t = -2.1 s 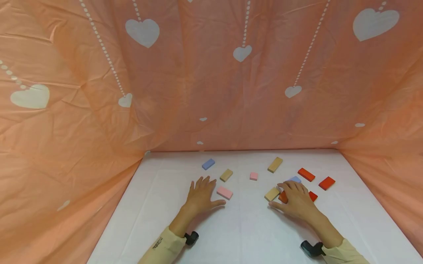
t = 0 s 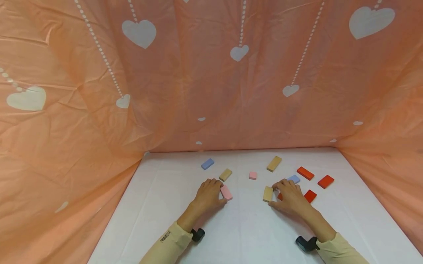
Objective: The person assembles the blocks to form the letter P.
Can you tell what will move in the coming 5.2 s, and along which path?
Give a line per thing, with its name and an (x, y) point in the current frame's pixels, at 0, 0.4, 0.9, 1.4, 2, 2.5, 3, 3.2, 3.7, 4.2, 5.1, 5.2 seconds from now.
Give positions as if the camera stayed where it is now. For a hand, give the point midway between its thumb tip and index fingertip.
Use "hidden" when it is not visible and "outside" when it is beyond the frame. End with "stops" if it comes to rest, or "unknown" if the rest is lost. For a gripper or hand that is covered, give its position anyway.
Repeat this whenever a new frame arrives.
rectangular pink block: (226, 192) (227, 195) (229, 194) (233, 198) (235, 202) (235, 203) (235, 204) (236, 205) stops
plain wooden block: (268, 194) (261, 198) (250, 209) (244, 218) (238, 222) (238, 225) stops
left hand: (222, 194) (222, 197) (224, 197) (228, 201) (230, 204) (230, 206) (230, 206) (230, 207) stops
right hand: (268, 198) (262, 201) (251, 211) (244, 221) (240, 226) (240, 229) (241, 230) (241, 230) (240, 230) (240, 230) (237, 223) (237, 222)

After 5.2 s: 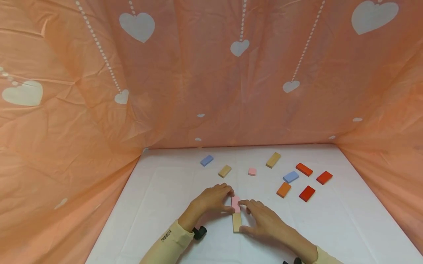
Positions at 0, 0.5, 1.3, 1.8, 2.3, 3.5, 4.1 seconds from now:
plain wooden block: (225, 171) (225, 171) (225, 171) (225, 171) (225, 171) (225, 176) (232, 183)
left hand: (231, 206) (229, 196) (222, 175) (222, 171) (222, 172) (221, 178) (228, 185)

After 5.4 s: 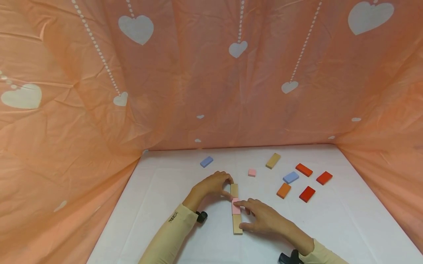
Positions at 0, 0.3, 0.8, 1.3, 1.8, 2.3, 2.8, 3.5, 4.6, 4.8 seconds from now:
left hand: (230, 193) (229, 192) (229, 192) (229, 192) (226, 185) (216, 172) (209, 165) (206, 163) (205, 168) (206, 169)

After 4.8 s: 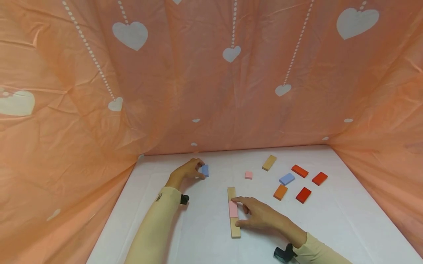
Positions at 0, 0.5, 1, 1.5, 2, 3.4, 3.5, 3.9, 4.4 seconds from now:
light blue block: (205, 171) (214, 173) (221, 176) (227, 179) (230, 180) stops
left hand: (202, 172) (212, 175) (218, 178) (224, 180) (226, 181) (228, 181) (228, 182) (228, 185) (228, 191)
right hand: (231, 213) (231, 213) (231, 212) (231, 213) (231, 213) (231, 213) (231, 212) (233, 209) (243, 197)

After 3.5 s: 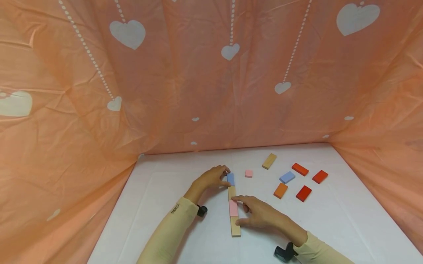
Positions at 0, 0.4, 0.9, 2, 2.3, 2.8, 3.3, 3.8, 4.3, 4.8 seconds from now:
long plain wooden block: (269, 161) (269, 161) (269, 161) (269, 161) (269, 161) (269, 161) (268, 161) (256, 159) (244, 161) (234, 162)
left hand: (228, 180) (228, 184) (228, 190) (229, 195) stops
right hand: (231, 211) (233, 208) (243, 195) (267, 163) (269, 162) (269, 163) (268, 163) (255, 160) (243, 163) (233, 162)

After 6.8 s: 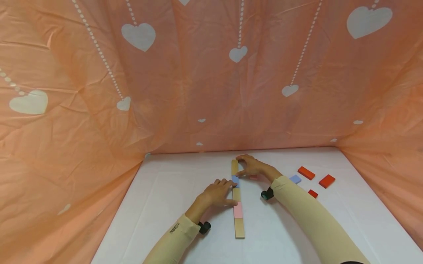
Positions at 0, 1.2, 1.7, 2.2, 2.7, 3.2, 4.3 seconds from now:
long red block: (306, 173) (306, 173) (306, 173) (306, 173) (306, 172) (302, 169) (268, 165)
right hand: (234, 167) (265, 162) (284, 161) (298, 167) (304, 175) (299, 171) (265, 166)

